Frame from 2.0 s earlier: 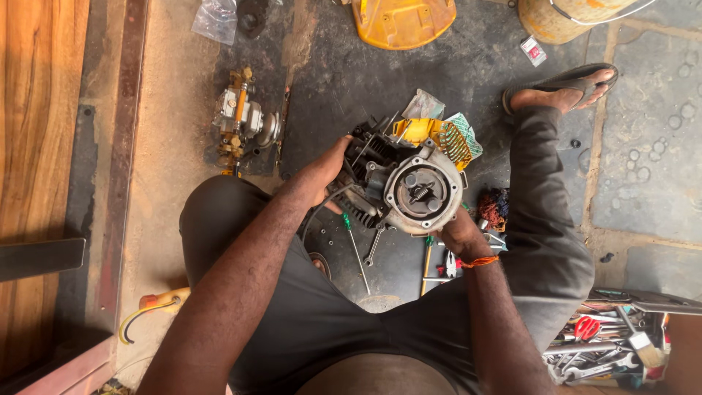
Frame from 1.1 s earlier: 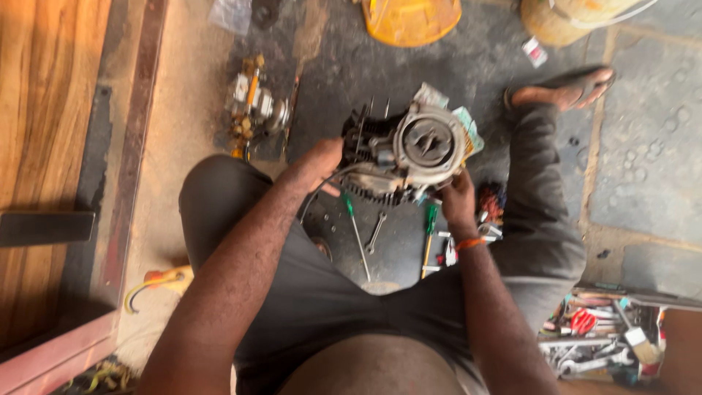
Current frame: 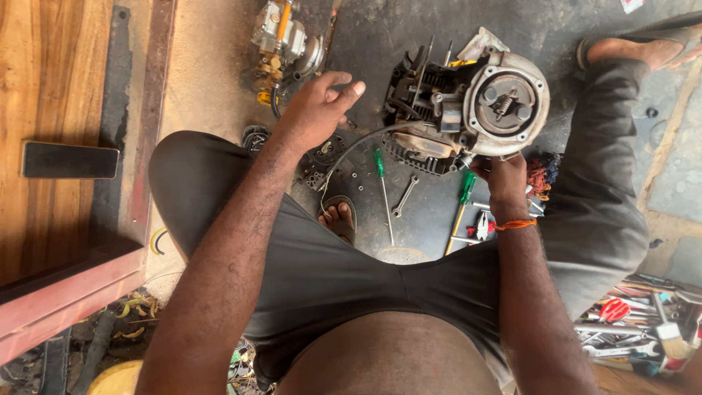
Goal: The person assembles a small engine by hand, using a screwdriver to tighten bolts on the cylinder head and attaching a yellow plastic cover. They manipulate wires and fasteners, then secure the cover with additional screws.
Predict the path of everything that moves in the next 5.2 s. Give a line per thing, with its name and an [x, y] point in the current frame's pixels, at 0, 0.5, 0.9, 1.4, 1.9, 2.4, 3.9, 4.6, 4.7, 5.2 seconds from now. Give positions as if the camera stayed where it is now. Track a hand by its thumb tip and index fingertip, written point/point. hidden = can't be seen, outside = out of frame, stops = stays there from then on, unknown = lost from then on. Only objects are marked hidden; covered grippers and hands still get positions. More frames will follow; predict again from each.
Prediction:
yellow vented plastic engine cover: [463, 64] [463, 64] [463, 64] [463, 64] [463, 64] [522, 91] [666, 255] [611, 236] [617, 239] [694, 246]
left hand: [360, 87]/[346, 77] [245, 105]/[219, 84] [348, 211]/[366, 219] [313, 170]/[351, 170] [200, 142]/[224, 148] [200, 151]/[210, 153] [541, 169]/[566, 186] [536, 165]/[546, 193] [533, 166]/[546, 190] [583, 147]/[574, 190]
right hand: [489, 143]/[482, 143] [516, 147]/[506, 144] [549, 152]/[521, 157] [520, 152]/[501, 157] [522, 140]/[512, 147] [509, 107]/[504, 107] [602, 367]/outside [604, 310]/[661, 289] [575, 295]/[641, 266] [620, 300]/[640, 218]

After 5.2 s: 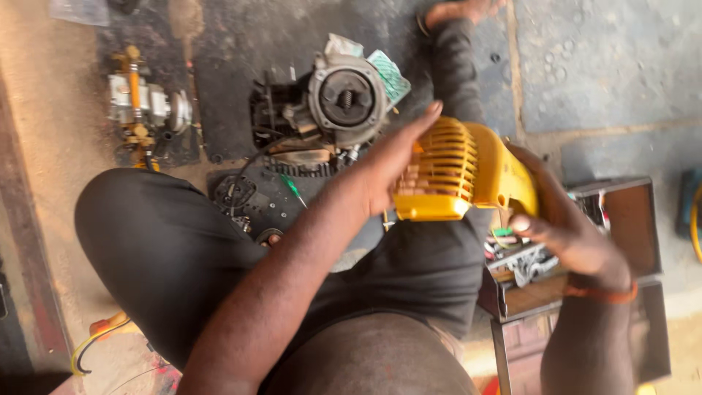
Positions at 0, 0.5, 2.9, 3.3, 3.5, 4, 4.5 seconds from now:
yellow vented plastic engine cover: [466, 170] [498, 187] [497, 134] [562, 119] [499, 125] [378, 160] [355, 207]
left hand: [437, 109]/[451, 146] [491, 87]/[501, 148] [147, 220]/[113, 203] [175, 212]/[113, 176] [290, 198]/[262, 151] [289, 156]/[349, 153] [288, 223]/[317, 210]
right hand: [511, 224]/[508, 147] [525, 249]/[521, 161] [505, 155]/[533, 138] [526, 163]/[504, 155] [473, 175]/[444, 176] [416, 211]/[446, 174] [424, 214]/[437, 185]

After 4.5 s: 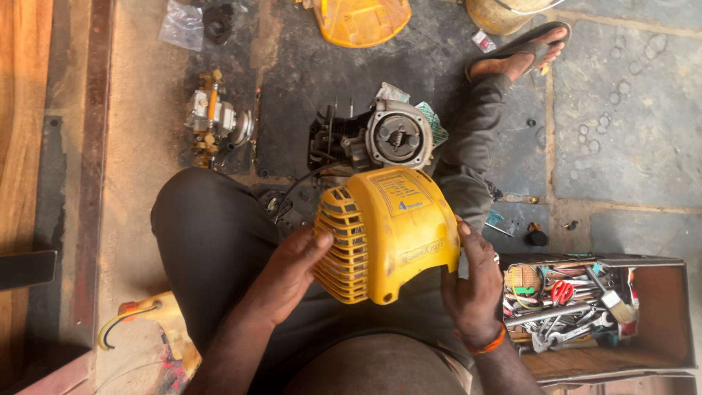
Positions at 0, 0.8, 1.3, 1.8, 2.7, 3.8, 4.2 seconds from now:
yellow vented plastic engine cover: [386, 233] [446, 156] [422, 106] [439, 97] [412, 106] [474, 135] [470, 129]
left hand: [323, 237]/[349, 231] [394, 236]/[385, 206] [342, 165]/[335, 150] [333, 170]/[330, 164] [320, 173]/[315, 174] [301, 171]/[314, 165] [268, 160]/[279, 149]
right hand: [448, 253]/[465, 226] [509, 143]/[472, 129] [472, 85]/[451, 69] [504, 66]/[468, 57] [460, 71]/[445, 65] [555, 114]/[496, 114] [578, 122]/[514, 109]

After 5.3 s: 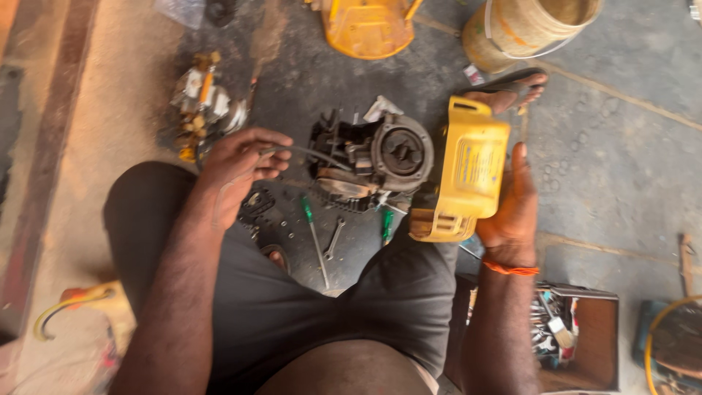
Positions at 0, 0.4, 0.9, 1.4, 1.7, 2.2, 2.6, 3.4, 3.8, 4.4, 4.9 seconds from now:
yellow vented plastic engine cover: [463, 170] [431, 133] [556, 191] [493, 241] [493, 224] hidden hidden hidden hidden hidden hidden
left hand: [271, 145]/[284, 144] [286, 175]/[291, 179] [304, 182]/[299, 182] [326, 108]/[328, 115] [356, 107]/[359, 111] [361, 124]/[370, 108] [364, 116]/[359, 91] [360, 133]/[350, 122] [362, 135]/[349, 129] [363, 135]/[349, 126] [361, 136]/[348, 133]
right hand: [528, 147]/[482, 135] [504, 118]/[479, 100] [589, 199]/[599, 194] [497, 228]/[519, 226] [468, 235]/[464, 227] [413, 124]/[423, 109] [370, 125]/[375, 121] [362, 116]/[368, 116] [357, 114]/[369, 114] [362, 125]/[358, 119] [364, 124]/[359, 120]

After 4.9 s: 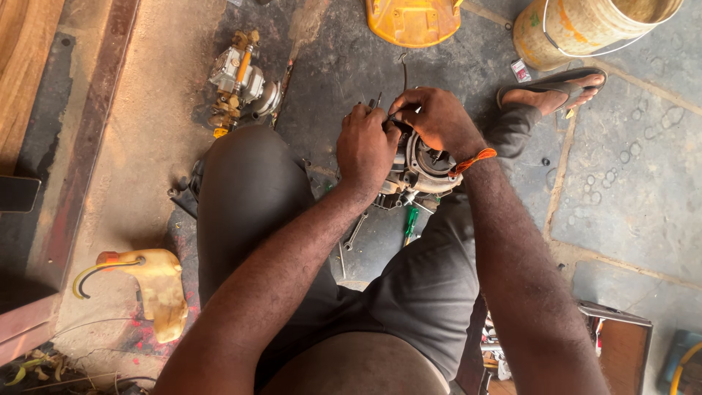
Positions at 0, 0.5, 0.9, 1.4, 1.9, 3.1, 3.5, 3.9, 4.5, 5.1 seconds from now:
yellow vented plastic engine cover: hidden hidden hidden hidden [498, 245] [505, 241] [552, 226] [612, 205] [450, 191] [372, 283]
left hand: [394, 128]/[382, 124] [390, 130]/[383, 127] [391, 129]/[385, 129] [381, 111]/[371, 116] [358, 103]/[332, 111] [374, 112]/[367, 113] [372, 157]/[363, 151] [396, 116]/[389, 116] [391, 149]/[410, 151] [400, 176]/[420, 180]
right hand: [399, 117]/[394, 112] [399, 119]/[395, 115] [399, 119]/[399, 117] [421, 106]/[420, 93] [524, 175]/[540, 174] [488, 245]/[489, 241] [570, 235]/[563, 233] [679, 242]/[664, 202] [549, 200]/[513, 184] [448, 301]/[435, 261]

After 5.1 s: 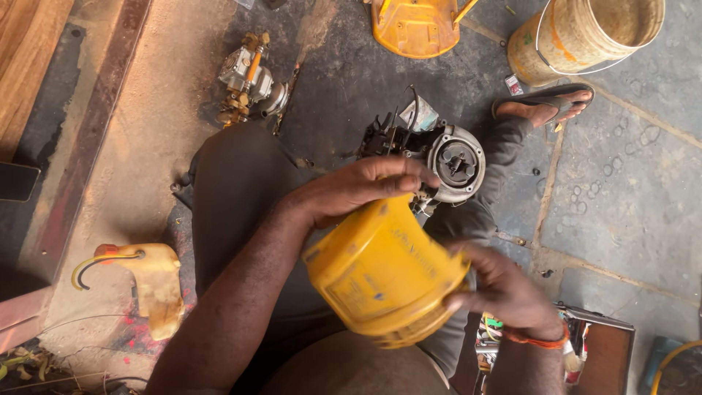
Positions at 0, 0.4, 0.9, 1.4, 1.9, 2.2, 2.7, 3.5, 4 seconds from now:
small metal engine: [428, 159] [428, 159] [428, 159] [428, 159] [442, 169] [441, 163] [447, 160] [449, 153] [447, 150]
yellow vented plastic engine cover: [386, 272] [489, 151] [412, 142] [404, 152] [403, 158] [398, 158] [403, 157] [408, 152] [408, 149]
left hand: [410, 173]/[426, 179] [333, 108]/[347, 118] [366, 133]/[373, 141] [371, 141]/[368, 164] [385, 148]/[363, 161] [388, 153]/[362, 155] [378, 170]/[348, 161] [380, 182]/[354, 149] [384, 186]/[360, 154]
right hand: [452, 296]/[438, 258] [507, 202]/[519, 190] [406, 177]/[429, 162] [395, 183]/[429, 165] [477, 163]/[483, 162] [468, 169]/[487, 161] [450, 177]/[474, 161] [467, 170]/[484, 157] [442, 153]/[439, 144]

